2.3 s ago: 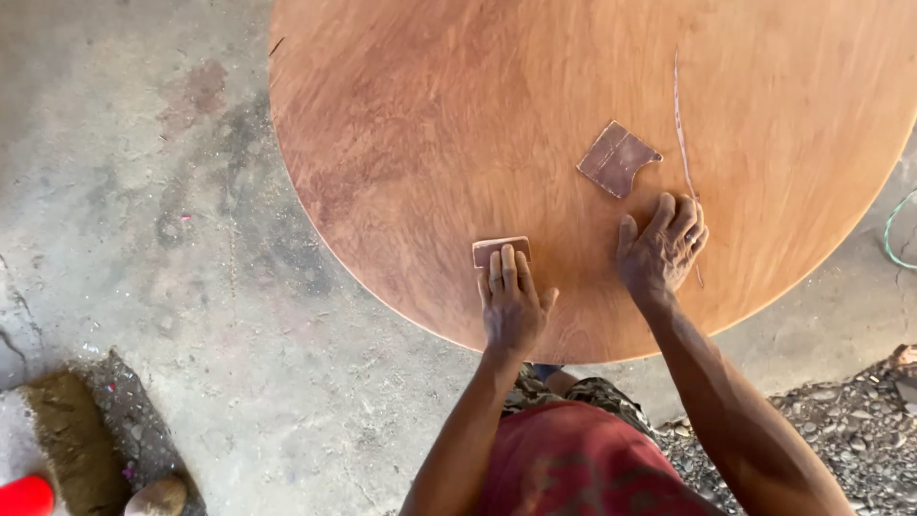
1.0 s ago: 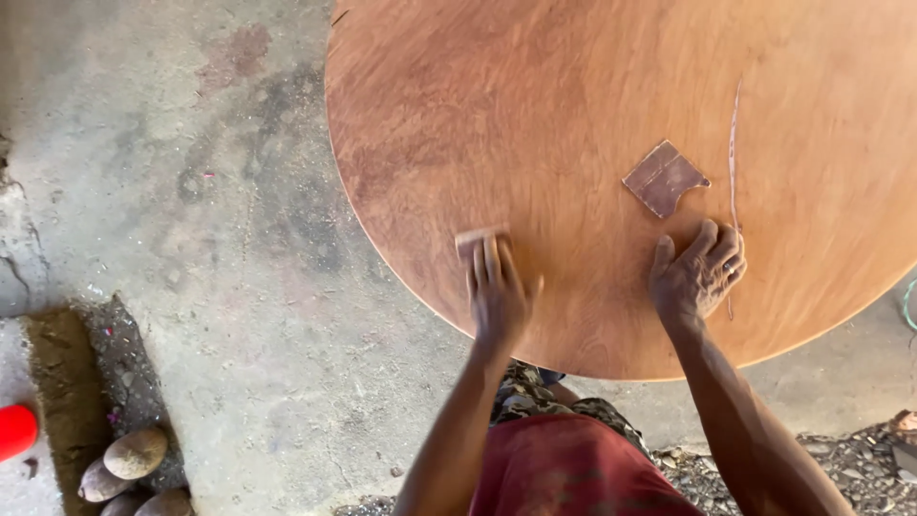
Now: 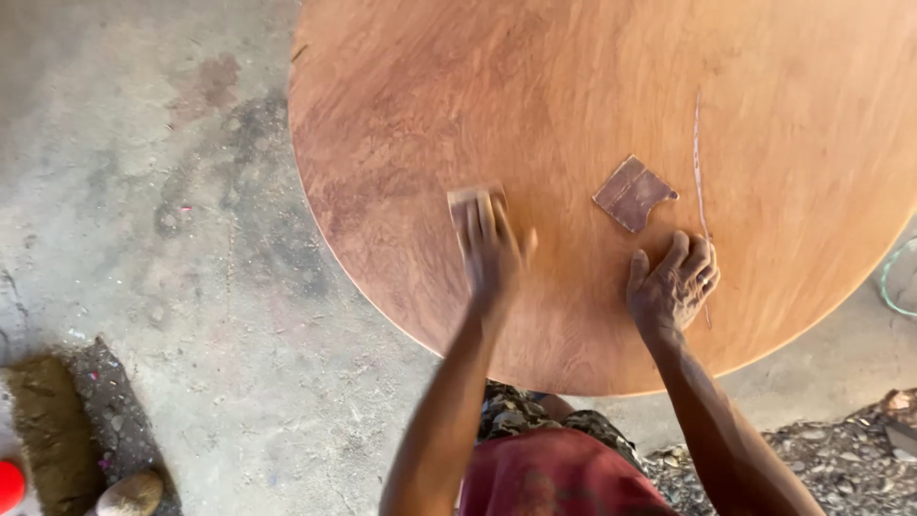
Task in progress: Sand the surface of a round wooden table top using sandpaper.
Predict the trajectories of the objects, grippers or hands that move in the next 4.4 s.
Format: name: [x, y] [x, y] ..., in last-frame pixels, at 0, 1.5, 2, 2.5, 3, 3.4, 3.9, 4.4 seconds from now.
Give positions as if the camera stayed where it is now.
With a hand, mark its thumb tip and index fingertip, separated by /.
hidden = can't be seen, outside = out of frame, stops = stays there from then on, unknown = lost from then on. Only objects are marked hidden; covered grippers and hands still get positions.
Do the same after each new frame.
small folded sandpaper pad: [476, 202] [504, 230] [510, 270] [508, 266] [506, 251] [513, 276] [502, 258] [511, 265]
left hand: [534, 227]/[491, 195] [567, 266]/[521, 226] [561, 309]/[526, 272] [522, 257]/[510, 264] [510, 240]/[499, 245] [517, 261]/[502, 269] [508, 265]/[496, 269] [520, 273]/[507, 268]

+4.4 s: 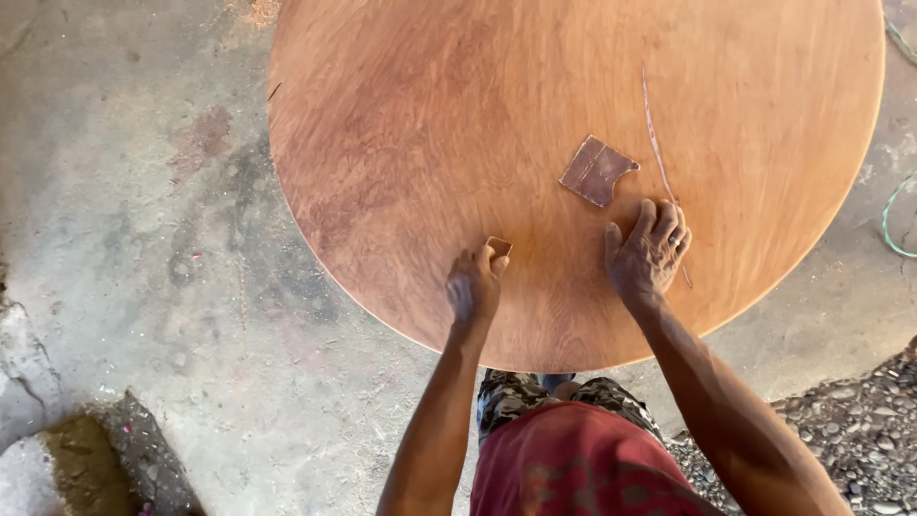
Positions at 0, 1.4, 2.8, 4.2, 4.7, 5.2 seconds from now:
small folded sandpaper pad: [496, 249] [483, 220] [569, 298] [525, 188] [556, 295] [485, 90]
left hand: [505, 256]/[492, 253] [493, 211]/[478, 226] [576, 308]/[560, 311] [458, 315]/[455, 310] [373, 204]/[359, 196] [369, 173]/[335, 164]
right hand: [612, 229]/[647, 204] [610, 228]/[647, 202] [625, 268]/[642, 241] [513, 215]/[520, 180] [545, 313]/[556, 286] [471, 106]/[477, 94]

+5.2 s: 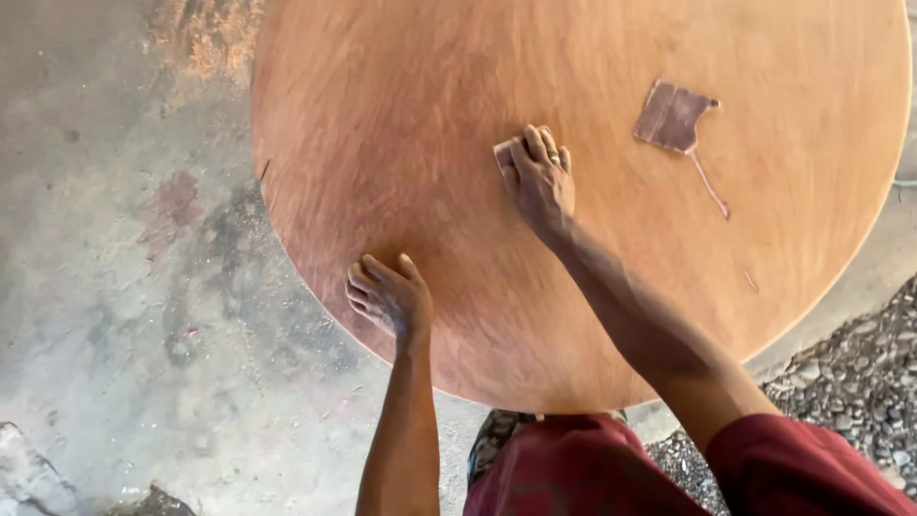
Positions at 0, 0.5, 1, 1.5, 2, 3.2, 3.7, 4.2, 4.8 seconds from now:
small folded sandpaper pad: [514, 155] [506, 224] [568, 329] [545, 278] [549, 289] [531, 254] [532, 269] [541, 272] [537, 243]
right hand: [503, 174]/[506, 159] [500, 242]/[503, 219] [563, 339]/[567, 315] [541, 287]/[545, 274] [544, 277]/[551, 277] [537, 259]/[547, 230] [539, 263]/[553, 243] [546, 274]/[561, 269] [537, 254]/[558, 259]

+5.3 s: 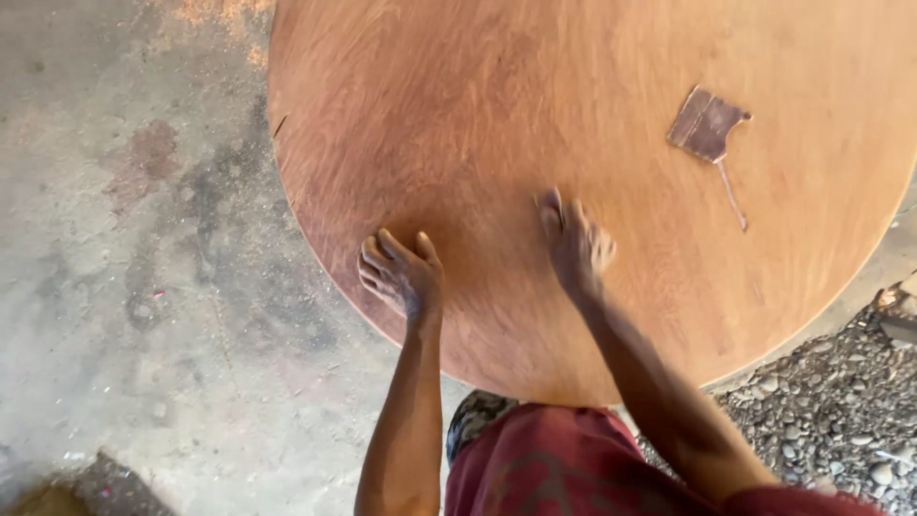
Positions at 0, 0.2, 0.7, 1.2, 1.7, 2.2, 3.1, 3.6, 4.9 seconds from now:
small folded sandpaper pad: [550, 206] [576, 271] [571, 291] [556, 245] [543, 218] [527, 180] [559, 297] [464, 19] [528, 301]
right hand: [548, 212]/[567, 221] [574, 282]/[591, 288] [569, 296]/[589, 305] [555, 253]/[576, 263] [547, 234]/[568, 239] [527, 186]/[551, 191] [556, 303]/[565, 286] [453, 24]/[484, 21] [538, 290]/[543, 286]

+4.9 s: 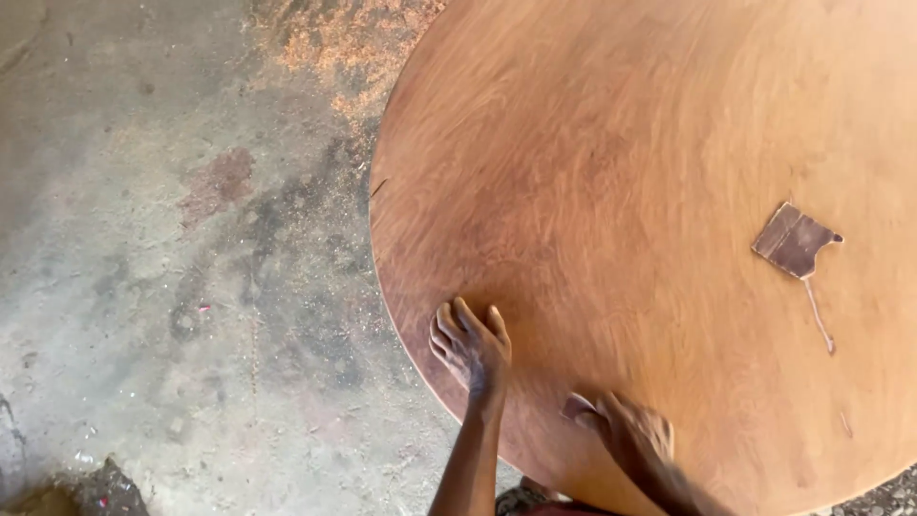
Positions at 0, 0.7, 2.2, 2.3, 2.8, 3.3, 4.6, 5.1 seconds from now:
small folded sandpaper pad: [579, 409] [583, 377] [544, 394] [581, 405] [598, 414] [600, 135] [613, 377] [587, 51]
left hand: [491, 307]/[456, 301] [481, 308]/[458, 291] [517, 429]/[492, 407] [482, 400]/[457, 381] [518, 360]/[495, 338] [529, 361]/[509, 343] [526, 240]/[512, 223] [526, 229]/[512, 214]
right hand: [593, 401]/[596, 395] [587, 403]/[593, 378] [549, 408]/[557, 390] [585, 413]/[589, 395] [598, 417]/[622, 422] [595, 134]/[615, 144] [613, 388]/[633, 397] [574, 52]/[600, 81]

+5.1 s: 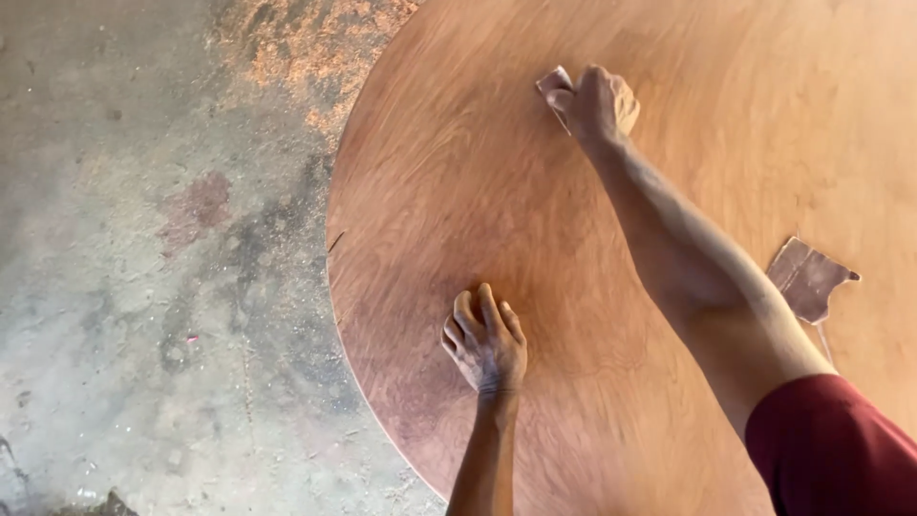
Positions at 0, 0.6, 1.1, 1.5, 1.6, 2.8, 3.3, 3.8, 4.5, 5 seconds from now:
small folded sandpaper pad: [556, 89] [594, 343] [576, 238] [589, 283] [571, 177] [573, 359] [565, 386] [559, 300] [576, 364] [529, 249]
left hand: [501, 301]/[483, 285] [500, 303]/[482, 286] [502, 301]/[486, 285] [498, 300]/[481, 283] [498, 299]/[481, 282] [569, 391]/[572, 378] [562, 399]/[558, 388] [575, 322]/[554, 295] [602, 393]/[572, 362] [566, 277]/[526, 242]
right hand: [541, 92]/[575, 119] [595, 361]/[615, 355] [573, 240]/[587, 250] [585, 288]/[603, 293] [564, 182]/[570, 176] [708, 466]/[715, 452] [720, 383]/[762, 361] [721, 363]/[773, 341] [745, 360]/[799, 341] [741, 363]/[794, 342]

